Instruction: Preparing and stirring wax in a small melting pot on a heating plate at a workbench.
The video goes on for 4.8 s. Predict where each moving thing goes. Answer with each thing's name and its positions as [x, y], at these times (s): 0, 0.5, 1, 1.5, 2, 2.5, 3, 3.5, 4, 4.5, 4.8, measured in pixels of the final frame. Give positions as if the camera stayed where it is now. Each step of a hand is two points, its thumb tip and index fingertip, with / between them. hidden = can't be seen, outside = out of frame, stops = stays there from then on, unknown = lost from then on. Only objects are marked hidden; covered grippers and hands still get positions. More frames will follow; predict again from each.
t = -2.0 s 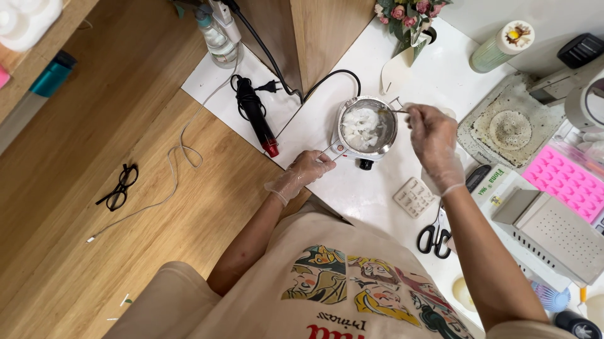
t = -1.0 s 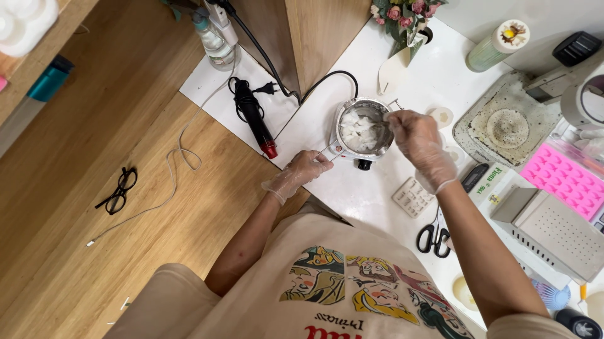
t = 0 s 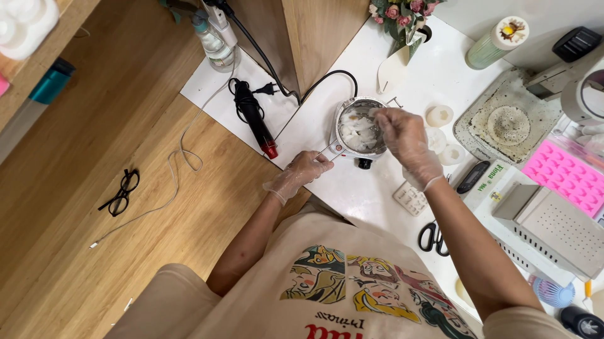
thin gold stirring spoon: [369, 115] [374, 111] [374, 112] [378, 111] [375, 108] [368, 115] [373, 109] [364, 119] [387, 114] [373, 121] [364, 136]
left hand: [333, 165]/[326, 168] [333, 164]/[325, 167] [329, 159]/[318, 160] [330, 159]/[315, 166] stops
right hand: [379, 116]/[371, 116] [379, 113]/[373, 113] [386, 107]/[380, 107] [389, 103]/[382, 108] [380, 105]/[376, 109] [375, 105]/[371, 110] [378, 100]/[374, 108] [375, 108]/[369, 112] [392, 106]/[383, 110] [382, 113]/[375, 117] [369, 133]/[363, 135]

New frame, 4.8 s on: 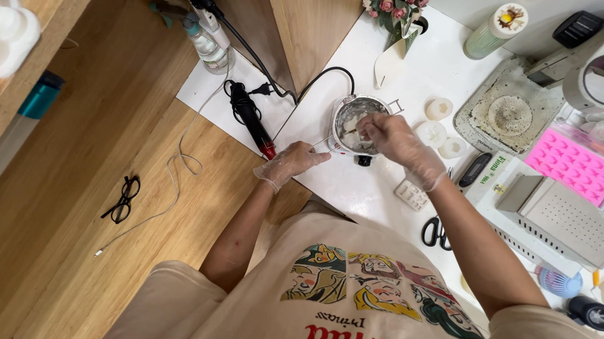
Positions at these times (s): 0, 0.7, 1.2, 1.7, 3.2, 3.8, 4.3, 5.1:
thin gold stirring spoon: [361, 129] [369, 135] [374, 122] [364, 125] [385, 115] [382, 113] [381, 119] [383, 135]
left hand: [329, 156]/[310, 164] [329, 157]/[310, 157] [328, 156]/[311, 162] [329, 157]/[311, 162] [340, 169]/[336, 177] [332, 158]/[321, 148] [340, 167]/[339, 174] [348, 168]/[348, 173]
right hand: [365, 127]/[359, 129] [374, 131]/[365, 129] [387, 118]/[378, 119] [373, 118]/[366, 123] [405, 128]/[392, 113] [397, 123]/[389, 116] [393, 128]/[410, 128] [413, 137]/[417, 145]

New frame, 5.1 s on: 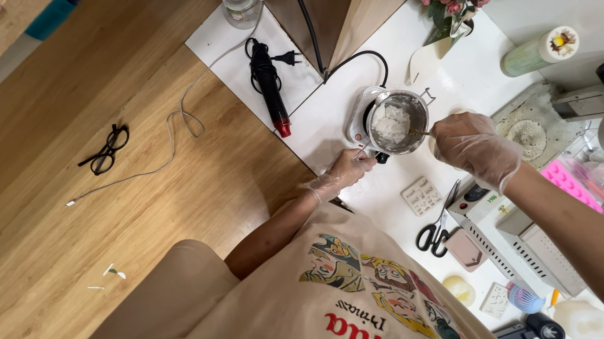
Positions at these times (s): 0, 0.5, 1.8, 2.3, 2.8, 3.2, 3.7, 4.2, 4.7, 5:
thin gold stirring spoon: [423, 133] [419, 120] [421, 124] [423, 131] [420, 120] [416, 117] [435, 120] [435, 112] [425, 109] [425, 110]
left hand: [375, 160]/[373, 165] [375, 160]/[375, 164] [375, 159]/[372, 167] [377, 156]/[371, 166] [377, 154]/[370, 162] [377, 153]/[368, 163] [375, 155]/[359, 146] [356, 153]/[353, 129] [352, 145]/[357, 118] [350, 144]/[357, 118]
right hand: [455, 140]/[457, 149] [443, 134]/[454, 139] [441, 125]/[432, 123] [436, 125]/[429, 127] [434, 112]/[425, 114] [429, 110]/[425, 111] [460, 129]/[450, 124] [449, 118]/[446, 114] [437, 122]/[436, 128] [438, 119]/[436, 123]

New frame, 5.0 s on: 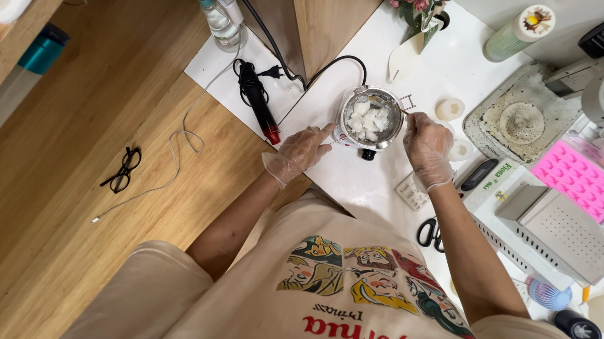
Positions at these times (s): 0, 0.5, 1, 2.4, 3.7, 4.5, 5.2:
thin gold stirring spoon: [397, 109] [401, 108] [395, 114] [381, 106] [390, 125] [398, 132] [398, 132]
left hand: [328, 148]/[332, 123] [327, 146]/[331, 122] [329, 146]/[333, 121] [327, 144]/[334, 121] [330, 152]/[329, 121] [361, 157]/[369, 159] [362, 157]/[362, 153]
right hand: [411, 117]/[411, 121] [411, 120]/[413, 125] [402, 119]/[405, 125] [384, 109]/[377, 108] [404, 124]/[411, 115] [425, 204]/[419, 201] [429, 219]/[424, 215]

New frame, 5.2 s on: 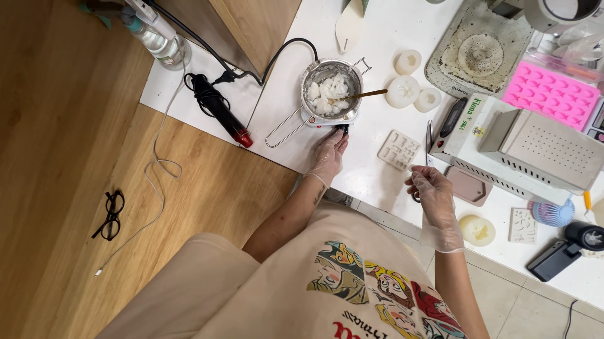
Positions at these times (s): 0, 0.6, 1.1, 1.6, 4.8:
left hand: [340, 132]/[340, 129] [334, 142]/[339, 142] [344, 156]/[353, 157] [392, 154]/[399, 154] outside
right hand: [416, 175]/[410, 172] [426, 189]/[420, 186] [445, 246]/[443, 240] outside unknown

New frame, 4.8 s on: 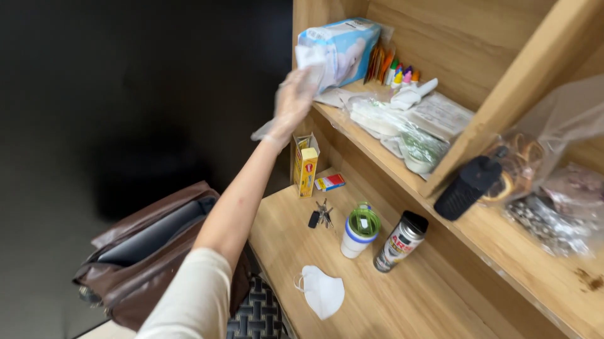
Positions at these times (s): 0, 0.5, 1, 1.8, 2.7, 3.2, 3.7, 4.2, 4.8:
white tissue: [311, 60] [398, 306] outside hidden hidden hidden hidden hidden hidden
left hand: [315, 88]/[309, 71] [388, 294]/[401, 284] outside unknown

